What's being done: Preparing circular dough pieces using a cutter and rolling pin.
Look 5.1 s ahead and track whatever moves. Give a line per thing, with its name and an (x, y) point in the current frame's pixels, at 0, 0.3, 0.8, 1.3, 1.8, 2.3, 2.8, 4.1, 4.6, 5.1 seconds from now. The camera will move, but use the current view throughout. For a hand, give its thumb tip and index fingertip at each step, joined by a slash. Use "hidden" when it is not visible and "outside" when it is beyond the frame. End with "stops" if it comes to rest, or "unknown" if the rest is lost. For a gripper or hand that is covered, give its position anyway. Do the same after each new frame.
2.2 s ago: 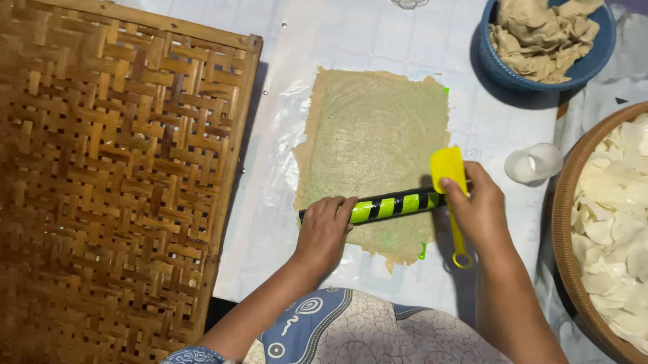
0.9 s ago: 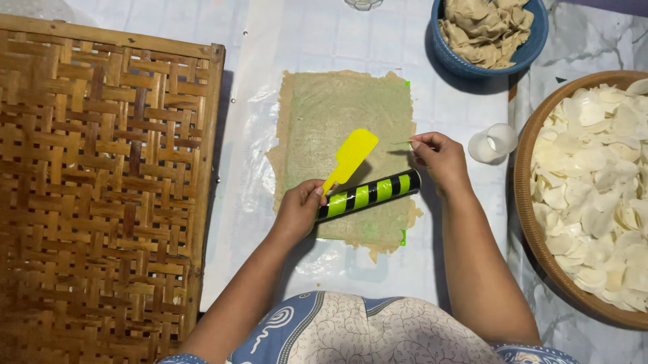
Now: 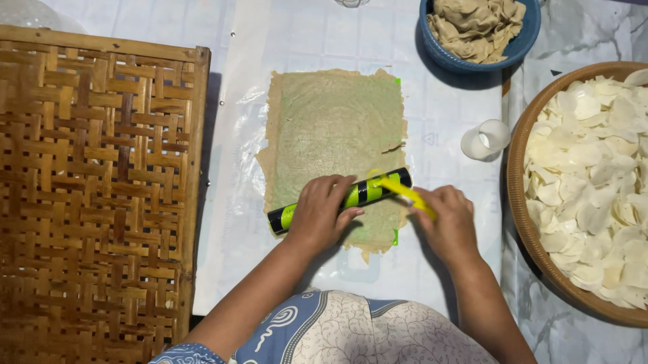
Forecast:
green and black striped rolling pin: (342, 200) (343, 197) (366, 151) (373, 145) (370, 145) (368, 113) (258, 114) (244, 126) (248, 124) (244, 132)
yellow plastic spatula: (417, 199) (465, 209) (483, 190) (483, 190) (483, 190) (483, 190) (483, 190) (475, 192) (489, 197) (480, 214)
translucent round dough cutter: (485, 140) (485, 140) (485, 140) (485, 140) (485, 140) (485, 140) (465, 140) (442, 181) (442, 181) (431, 189)
left hand: (359, 211)/(353, 177) (339, 211)/(338, 182) (361, 157)/(364, 132) (371, 138)/(367, 114) (355, 159)/(350, 126) (347, 126)/(348, 93) (262, 165)/(231, 144) (258, 180)/(260, 162) (260, 183)/(262, 162) (256, 183)/(242, 159)
right hand: (416, 215)/(416, 193) (448, 208)/(461, 188) (383, 157)/(397, 128) (391, 140)/(407, 114) (383, 155)/(401, 124) (404, 113)/(420, 85) (453, 154)/(456, 149) (490, 214)/(497, 204) (483, 211)/(496, 199) (427, 202)/(448, 165)

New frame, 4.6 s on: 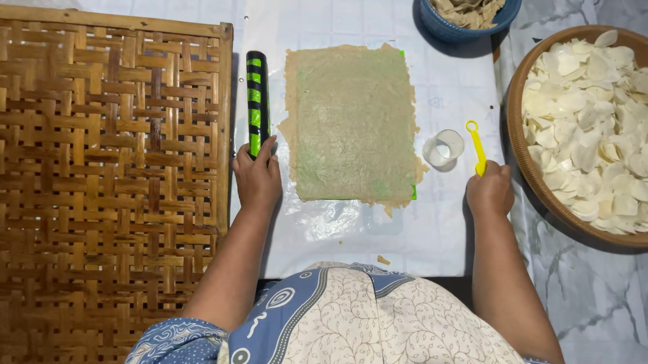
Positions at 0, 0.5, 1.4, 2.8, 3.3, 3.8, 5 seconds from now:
translucent round dough cutter: (443, 150) (434, 152) (401, 174) (409, 149) (394, 153) (393, 153) (393, 121)
left hand: (274, 159)/(276, 139) (272, 159)/(260, 134) stops
right hand: (475, 178)/(486, 166) (432, 163)/(449, 127) (388, 188)/(407, 144) (403, 137)/(420, 131) (383, 146)/(401, 138) (381, 147)/(397, 140) (383, 114)/(400, 110)

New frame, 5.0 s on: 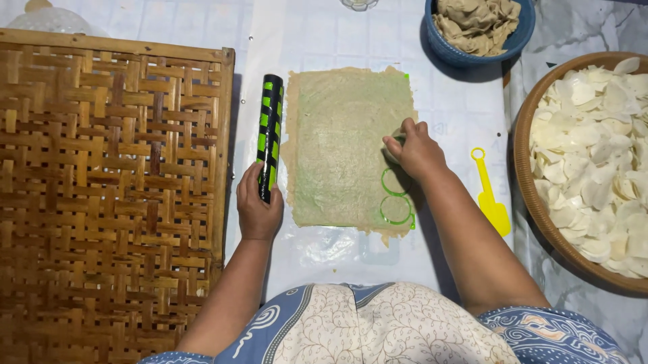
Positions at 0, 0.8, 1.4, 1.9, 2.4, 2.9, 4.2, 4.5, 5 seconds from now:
translucent round dough cutter: (397, 146) (402, 116) (398, 117) (399, 88) (395, 88) (377, 73) (376, 102) (372, 102) (369, 104)
right hand: (387, 138)/(404, 134) (390, 109)/(408, 105) (388, 109)/(405, 106) (389, 80)/(406, 77) (385, 81)/(402, 79) (368, 55)/(385, 59) (368, 87)/(380, 88) (359, 93)/(376, 90) (356, 95)/(374, 91)

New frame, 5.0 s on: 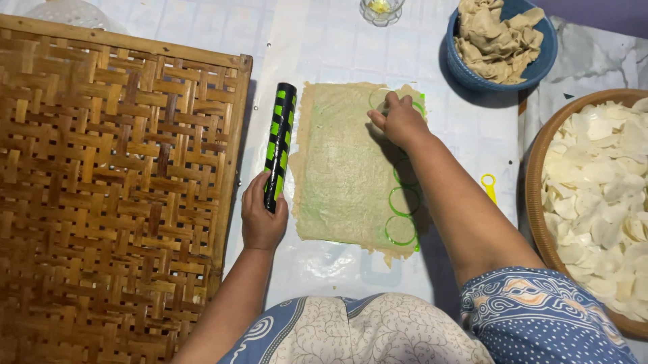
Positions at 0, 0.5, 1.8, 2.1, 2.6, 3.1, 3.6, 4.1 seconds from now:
translucent round dough cutter: (382, 120) (391, 145) (388, 173) (381, 176) (378, 175) (381, 208) (375, 203) (359, 227)
right hand: (369, 111)/(388, 107) (386, 129)/(398, 130) (383, 160)/(393, 156) (369, 169)/(384, 163) (368, 167)/(384, 159) (375, 203)/(384, 189) (362, 195)/(379, 189) (353, 219)/(361, 202)

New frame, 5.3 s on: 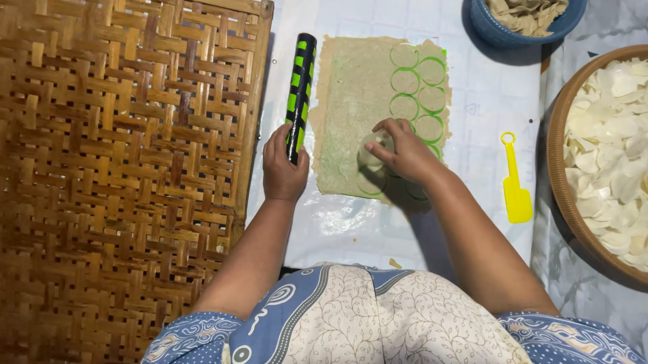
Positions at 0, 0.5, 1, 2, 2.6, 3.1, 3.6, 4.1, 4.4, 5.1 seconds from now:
translucent round dough cutter: (377, 151) (368, 147) (374, 141) (370, 116) (375, 85) (371, 85) (383, 50) (371, 59) (370, 59) (344, 40)
right hand: (369, 144)/(377, 132) (356, 140)/(370, 132) (363, 130)/(374, 125) (358, 114)/(370, 104) (365, 82)/(375, 72) (361, 78)/(375, 72) (372, 39)/(386, 34) (360, 53)/(374, 47) (360, 54)/(373, 48) (332, 39)/(345, 32)

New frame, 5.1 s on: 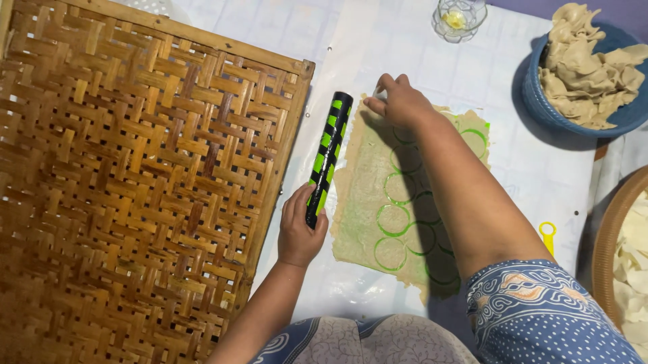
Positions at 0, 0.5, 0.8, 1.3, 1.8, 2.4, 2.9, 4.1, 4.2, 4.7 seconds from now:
translucent round dough cutter: (379, 101) (379, 102) (382, 106) (375, 131) (375, 133) (373, 162) (367, 160) (356, 185) (358, 189) (351, 223)
right hand: (367, 100)/(381, 92) (365, 100)/(382, 94) (373, 98)/(388, 90) (364, 131)/(377, 120) (362, 133)/(377, 122) (364, 157)/(375, 146) (356, 155)/(371, 145) (346, 185)/(360, 174) (350, 188)/(360, 176) (339, 224)/(355, 211)

